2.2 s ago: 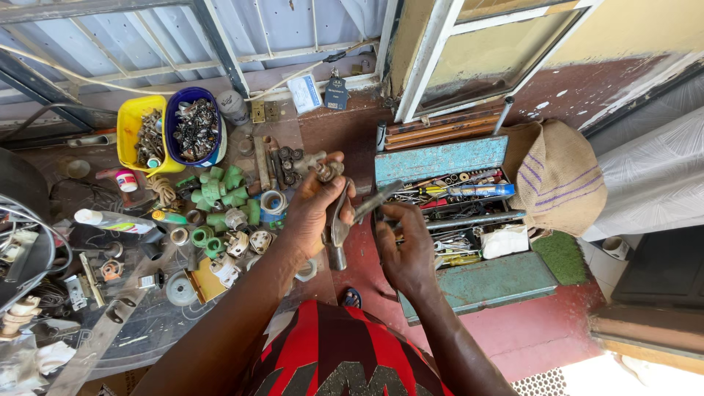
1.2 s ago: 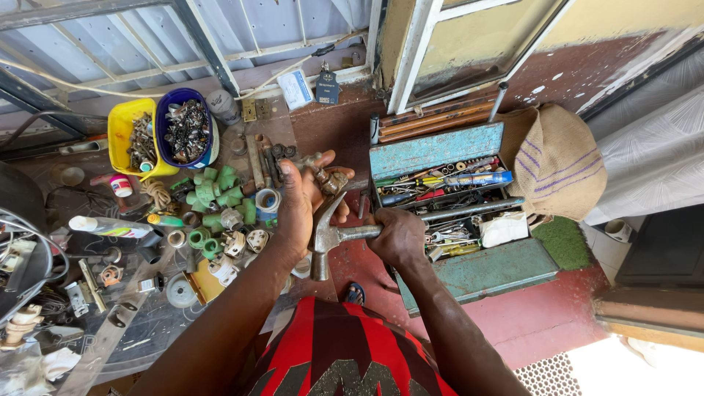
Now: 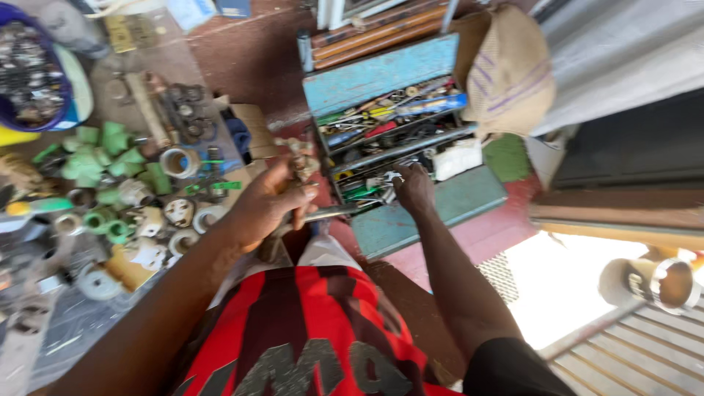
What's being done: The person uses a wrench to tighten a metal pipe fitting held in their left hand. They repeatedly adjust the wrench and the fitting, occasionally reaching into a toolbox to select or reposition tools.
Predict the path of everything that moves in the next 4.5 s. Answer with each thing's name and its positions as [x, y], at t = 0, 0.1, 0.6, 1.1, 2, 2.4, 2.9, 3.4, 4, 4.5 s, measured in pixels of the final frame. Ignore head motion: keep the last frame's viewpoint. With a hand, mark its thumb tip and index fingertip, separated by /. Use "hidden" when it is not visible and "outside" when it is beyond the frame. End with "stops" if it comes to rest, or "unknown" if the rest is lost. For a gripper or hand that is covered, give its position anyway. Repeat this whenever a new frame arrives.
brass tap with cross handle: [300, 162] [308, 162] [309, 157] [318, 175] [327, 181] [320, 163] [306, 157] [319, 167] [312, 169] [309, 167]
steel claw hammer: [297, 218] [299, 220] [301, 220] hidden hidden hidden [279, 236] [289, 243] hidden hidden
dark steel spanner: hidden hidden [408, 172] [350, 215] [352, 195] [342, 197] [404, 183] [406, 178] hidden hidden
left hand: [312, 188]/[319, 167] [315, 188]/[322, 163] [313, 179]/[324, 157] [317, 188]/[318, 155] [322, 197]/[335, 182] [317, 179]/[321, 149] [311, 175]/[316, 144] [337, 203]/[333, 162] [328, 200]/[322, 159] [325, 195]/[317, 160]
right hand: [398, 175]/[396, 164] [394, 182]/[390, 171] [409, 154]/[412, 151] [338, 194]/[333, 187] [346, 192]/[346, 193] [331, 184]/[332, 184] [394, 171]/[393, 165] [413, 184]/[401, 178] [406, 181]/[395, 178] [387, 172]/[385, 161]

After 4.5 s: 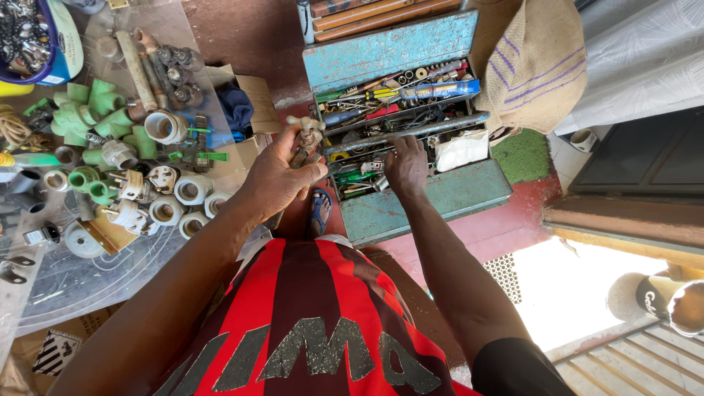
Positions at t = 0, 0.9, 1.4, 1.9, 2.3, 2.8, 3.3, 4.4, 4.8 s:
brass tap with cross handle: [308, 136] [303, 138] [302, 129] [312, 122] [313, 129] [304, 128] [317, 137] [309, 139] [312, 137]
black cable with plug: hidden hidden hidden hidden hidden hidden hidden [414, 130] [440, 132]
thin black wire loop: hidden hidden [408, 74] [403, 57] stops
metal toolbox carry handle: [407, 132] [407, 132] [407, 132] [407, 132] [407, 132] [407, 132] [409, 130] [399, 110] [399, 110]
left hand: [323, 168]/[318, 131] [319, 166]/[317, 130] [318, 155]/[316, 129] [326, 153]/[324, 121] [329, 160]/[326, 123] [321, 158]/[316, 123] [330, 166]/[328, 130] stops
right hand: [391, 153]/[390, 142] [409, 130]/[398, 103] [408, 88]/[404, 100] [397, 122]/[396, 118] [368, 151]/[381, 132] [372, 146]/[382, 130] [374, 145]/[389, 132] [414, 121]/[411, 129] [435, 152]/[431, 154]

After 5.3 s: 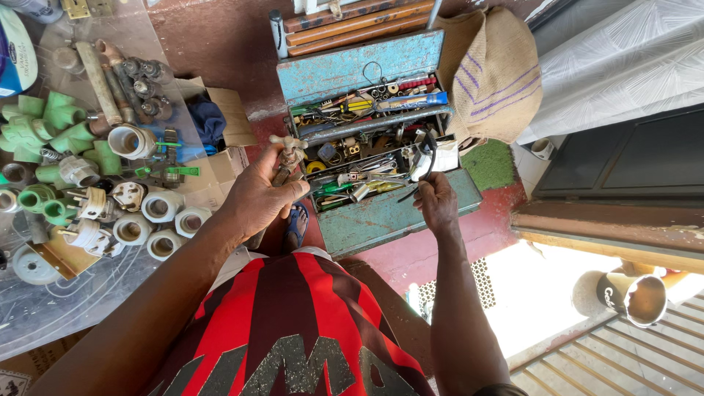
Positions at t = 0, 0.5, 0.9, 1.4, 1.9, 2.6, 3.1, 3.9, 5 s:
brass tap with cross handle: [289, 155] [212, 163] [106, 225] [142, 204] [195, 178] [229, 163] [225, 162] [213, 169] [213, 165]
steel claw hammer: [262, 231] [219, 233] [142, 282] [175, 260] [218, 233] [243, 225] [236, 226] [209, 261] [226, 232]
black cable with plug: [428, 156] [371, 149] [259, 154] [387, 137] [422, 156] [405, 162] [411, 164] stops
left hand: [305, 185]/[300, 146] [238, 194]/[221, 152] [149, 240]/[122, 202] [176, 225]/[153, 186] [222, 204]/[206, 160] [255, 193]/[243, 148] [240, 192]/[240, 147] [246, 208]/[242, 176] [228, 200]/[235, 150]
right hand: [424, 181]/[420, 182] [367, 171]/[368, 171] [290, 154]/[288, 152] [389, 139]/[390, 136] [441, 168]/[433, 168] [412, 169]/[409, 167] [324, 150]/[322, 143] [220, 183]/[214, 169] [265, 199]/[272, 209]

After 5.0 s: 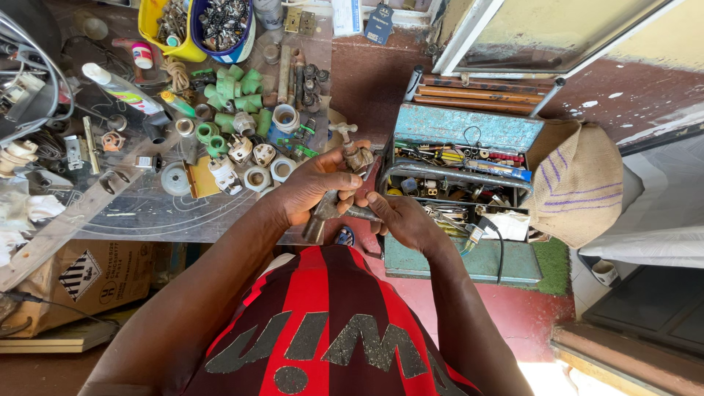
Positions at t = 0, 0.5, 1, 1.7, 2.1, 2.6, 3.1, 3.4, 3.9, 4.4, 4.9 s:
brass tap with cross handle: [353, 152] [335, 145] [328, 139] [326, 143] [327, 139] [332, 136] [338, 145] [330, 146] [354, 148] [364, 140] [380, 143]
steel claw hammer: [332, 208] [324, 195] [323, 184] [328, 175] [330, 168] [332, 167] [327, 190] [316, 199] [337, 199] [344, 196] [355, 191]
left hand: [357, 180]/[369, 148] [341, 165]/[345, 156] [332, 156]/[337, 147] [301, 131]/[332, 138] [300, 124]/[333, 136] [305, 134]/[322, 103] [337, 129]/[324, 126] [332, 113]/[317, 110] [351, 115]/[346, 123] [345, 106]/[360, 107] [369, 146]/[394, 134]
right hand: [372, 195]/[366, 208] [354, 200]/[362, 197] [347, 194]/[362, 184] [348, 189]/[367, 178] [354, 186]/[368, 174] [358, 183]/[372, 173] [356, 201]/[365, 191] [351, 212]/[357, 206] [361, 207]/[375, 205] [369, 201]/[373, 205] [379, 203]/[374, 202]

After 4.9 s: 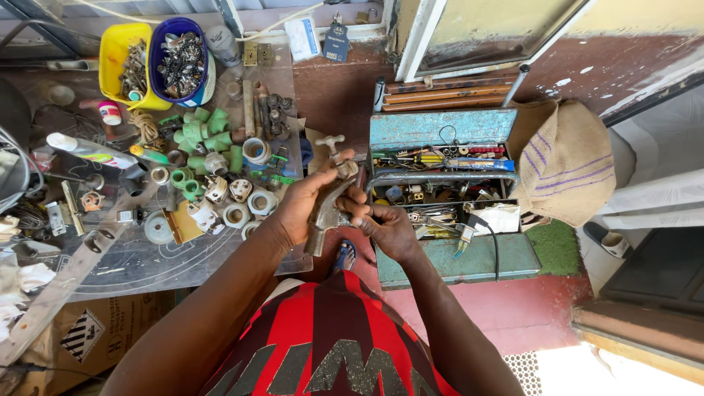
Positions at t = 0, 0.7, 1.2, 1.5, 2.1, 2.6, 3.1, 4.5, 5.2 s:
brass tap with cross handle: [341, 163] [350, 176] [353, 182] [356, 181] [358, 182] [359, 183] [359, 185] [365, 183] [358, 179]
steel claw hammer: [328, 212] [327, 228] [329, 233] [332, 233] [330, 236] [316, 238] [317, 237] [319, 239] [334, 240]
dark steel spanner: hidden hidden hidden [439, 219] [365, 213] [381, 199] [381, 197] [390, 195] [380, 191]
left hand: [330, 168]/[354, 151] [344, 187]/[353, 166] [343, 194]/[362, 183] [346, 193]/[365, 180] [347, 189]/[362, 176] [347, 191]/[364, 170] [347, 192]/[366, 178] [354, 193]/[369, 175] [365, 194]/[362, 180]
right hand: [354, 220]/[352, 218] [446, 221]/[442, 217] [437, 224]/[436, 226] [438, 207]/[436, 204] [374, 205]/[366, 203] [383, 202]/[376, 197] [382, 200]/[375, 194] [387, 207]/[380, 189] [369, 190]/[376, 181]

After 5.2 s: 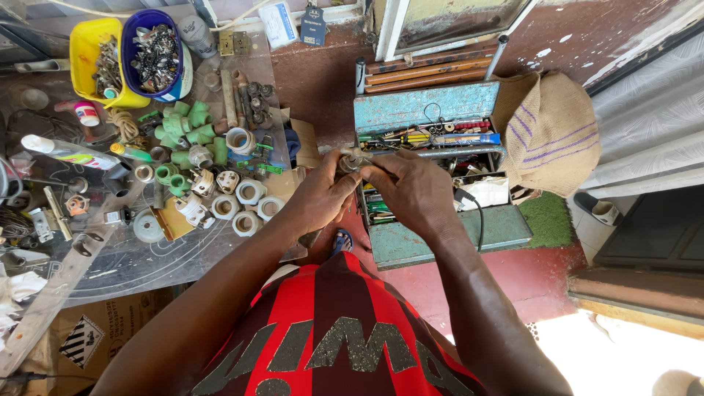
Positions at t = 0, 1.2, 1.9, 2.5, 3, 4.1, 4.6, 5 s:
brass tap with cross handle: [353, 160] [347, 156] [342, 149] [340, 149] [336, 140] [335, 141] [335, 144] [331, 150]
steel claw hammer: [333, 222] [324, 224] [325, 222] [326, 222] [330, 216] [323, 216] [319, 215] [318, 218]
dark steel spanner: [376, 168] [356, 184] [350, 182] [351, 167] [349, 171] [351, 160] [347, 161] [343, 169]
left hand: [361, 173]/[357, 160] [362, 167]/[354, 142] [358, 155]/[347, 142] [350, 158]/[339, 135] [353, 139]/[339, 130] [347, 154]/[338, 136] [346, 161]/[341, 145] [342, 171]/[336, 149]
right hand: [365, 167]/[371, 159] [361, 184]/[359, 183] [355, 177]/[353, 182] [348, 167]/[356, 167] [349, 170]/[355, 171] [342, 162]/[349, 156] [341, 169]/[349, 162] [340, 182]/[343, 167]

